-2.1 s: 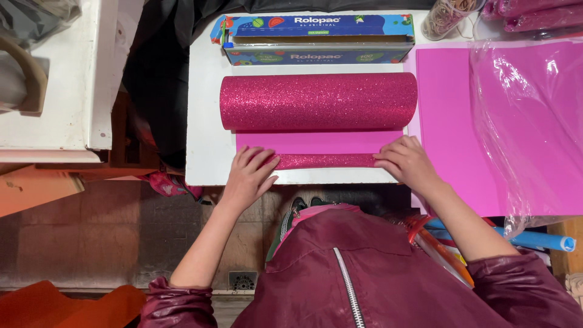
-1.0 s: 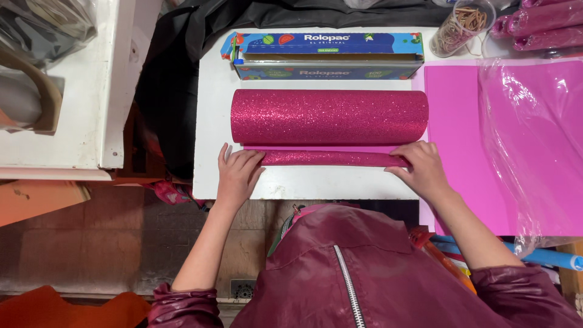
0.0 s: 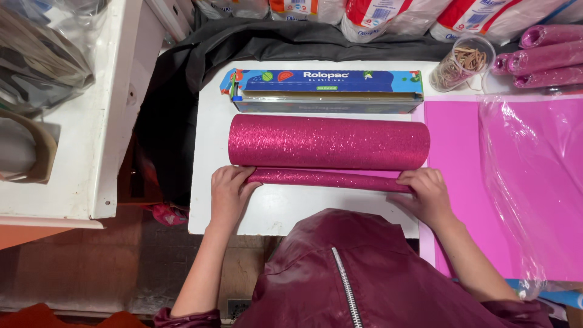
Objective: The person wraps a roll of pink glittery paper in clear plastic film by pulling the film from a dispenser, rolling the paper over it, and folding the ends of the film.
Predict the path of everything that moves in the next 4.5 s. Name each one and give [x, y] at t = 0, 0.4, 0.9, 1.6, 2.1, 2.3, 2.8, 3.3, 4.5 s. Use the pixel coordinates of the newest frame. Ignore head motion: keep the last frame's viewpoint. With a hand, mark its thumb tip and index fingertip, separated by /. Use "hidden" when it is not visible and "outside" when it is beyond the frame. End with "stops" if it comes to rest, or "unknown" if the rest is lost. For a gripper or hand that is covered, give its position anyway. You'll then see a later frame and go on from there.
pink glitter paper roll: [329, 153] [328, 141] [325, 136] [325, 136] [327, 140] [324, 141] [325, 139] [325, 133] [326, 132]
left hand: [259, 183]/[252, 170] [253, 164]/[244, 157] [261, 162]/[256, 156] [263, 157]/[253, 151] [267, 170]/[259, 155] [267, 169]/[260, 157] [281, 168]/[280, 156] [210, 163]/[265, 143] [287, 165]/[287, 152]
right hand: [391, 191]/[398, 179] [396, 171]/[401, 160] [395, 162]/[400, 154] [399, 154]/[415, 151] [399, 168]/[409, 156] [400, 166]/[406, 158] [399, 163]/[405, 158] [398, 162]/[405, 157] [369, 158]/[377, 148]

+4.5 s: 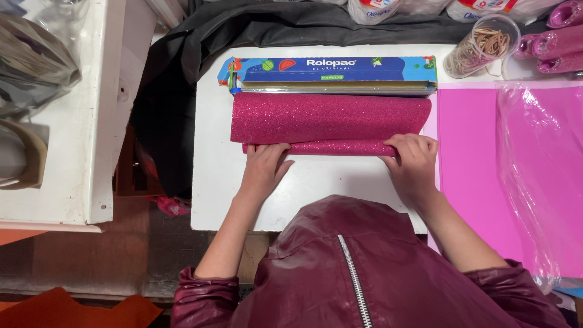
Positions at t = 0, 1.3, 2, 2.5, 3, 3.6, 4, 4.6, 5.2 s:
pink glitter paper roll: [332, 126] [329, 153] [323, 149] [328, 142] [329, 133] [326, 126] stops
left hand: [291, 161]/[290, 148] [303, 181]/[295, 156] [307, 130]/[302, 140] [324, 183]/[331, 165] [324, 167]/[327, 151] [325, 157]/[324, 135] [320, 157]/[320, 133] [252, 129]/[255, 126] [274, 150]/[270, 134]
right hand: [377, 153]/[386, 143] [392, 174]/[396, 161] [383, 181]/[388, 170] [378, 175]/[382, 158] [377, 168]/[386, 151] [421, 148]/[427, 132] [400, 151]/[409, 131] [403, 140]/[408, 121] [393, 147]/[402, 126]

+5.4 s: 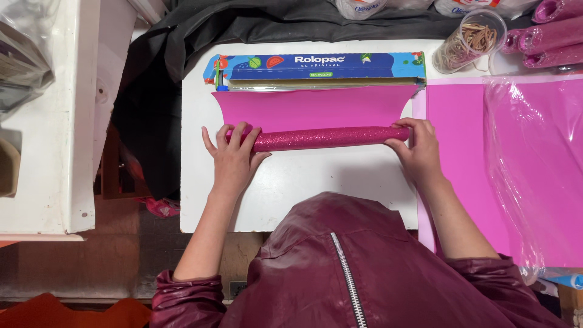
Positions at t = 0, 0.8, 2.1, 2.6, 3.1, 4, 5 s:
pink glitter paper roll: [316, 122] [313, 123] [324, 138] [330, 144] [342, 139] [351, 139] [404, 77]
left hand: [268, 149]/[260, 129] [278, 140]/[281, 119] [296, 144]/[301, 119] [298, 164]/[304, 139] [236, 116]/[261, 108] [312, 144]/[315, 129] [227, 93]/[220, 80]
right hand: [384, 143]/[397, 122] [387, 133]/[402, 108] [352, 150]/[353, 125] [356, 159]/[352, 128] [362, 153]/[362, 134] [346, 151]/[347, 127] [427, 95]/[424, 83]

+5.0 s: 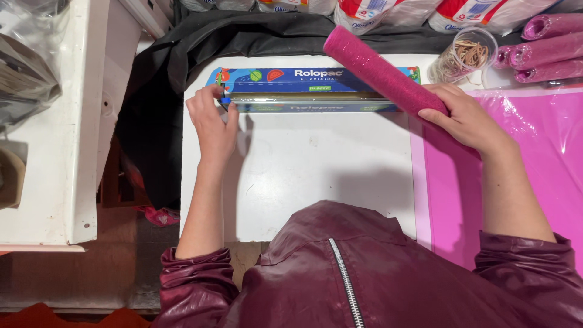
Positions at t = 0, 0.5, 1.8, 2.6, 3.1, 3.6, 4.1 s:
pink glitter paper roll: [401, 91] [397, 87] [416, 67] [397, 82] [423, 61] [454, 56] [476, 46]
clear plastic film: hidden [317, 97] [318, 96] [319, 92] [317, 90] [319, 77] [323, 41]
left hand: [229, 105]/[222, 93] [225, 106]/[226, 79] [232, 90]/[228, 83] [228, 90]/[226, 81] [227, 80]/[223, 73] [216, 53]/[207, 45] [195, 0]/outside
right hand: [423, 109]/[420, 97] [422, 109]/[418, 91] [416, 91]/[416, 82] [405, 98]/[414, 94] [423, 73]/[412, 69] [453, 66]/[441, 54] [508, 31]/[489, 9]

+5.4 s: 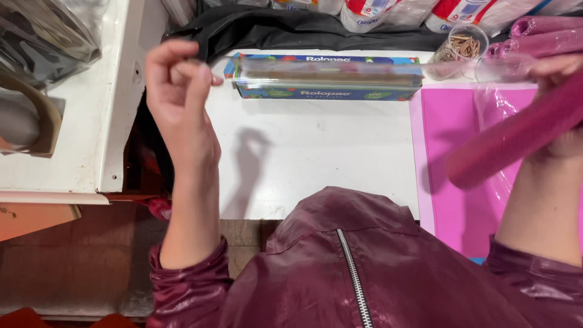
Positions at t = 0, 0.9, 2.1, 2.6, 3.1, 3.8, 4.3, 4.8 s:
pink glitter paper roll: hidden [427, 190] [373, 182] [360, 188] [363, 187] [354, 188] [345, 187] [348, 183]
clear plastic film: [342, 71] [328, 154] stops
left hand: [206, 60]/[185, 43] [242, 208]/[241, 202] [249, 207]/[244, 202] [249, 202]/[245, 193] [300, 199]/[300, 179] [297, 193]/[298, 178] stops

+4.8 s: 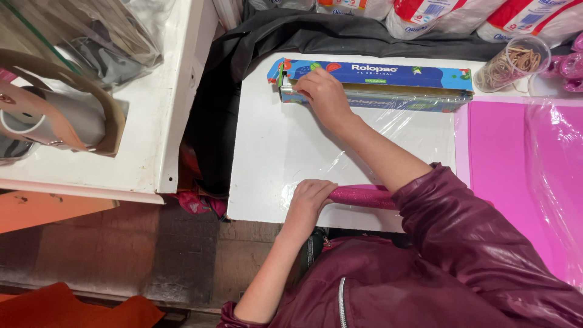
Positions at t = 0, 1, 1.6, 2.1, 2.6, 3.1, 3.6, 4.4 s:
pink glitter paper roll: [392, 198] [403, 201] [410, 205] [403, 205] [403, 205] stops
blue Rolopac film dispenser box: [374, 87] [372, 87] [381, 97] stops
clear plastic film: [372, 157] [372, 157] [372, 157] [370, 160] [376, 166] [374, 166] [377, 168] [378, 171]
left hand: [336, 199]/[339, 186] [338, 199]/[341, 185] [340, 201]/[343, 185] [294, 175]/[282, 173] [299, 193]/[293, 187] [298, 198]/[298, 179] [309, 202]/[295, 179] [355, 210]/[351, 209]
right hand: [297, 90]/[298, 90] [469, 102]/[465, 101] [412, 219]/[415, 200] [394, 213]/[394, 199] [393, 212]/[394, 199] [394, 206]/[393, 193] [395, 200]/[394, 188] [396, 201]/[394, 187]

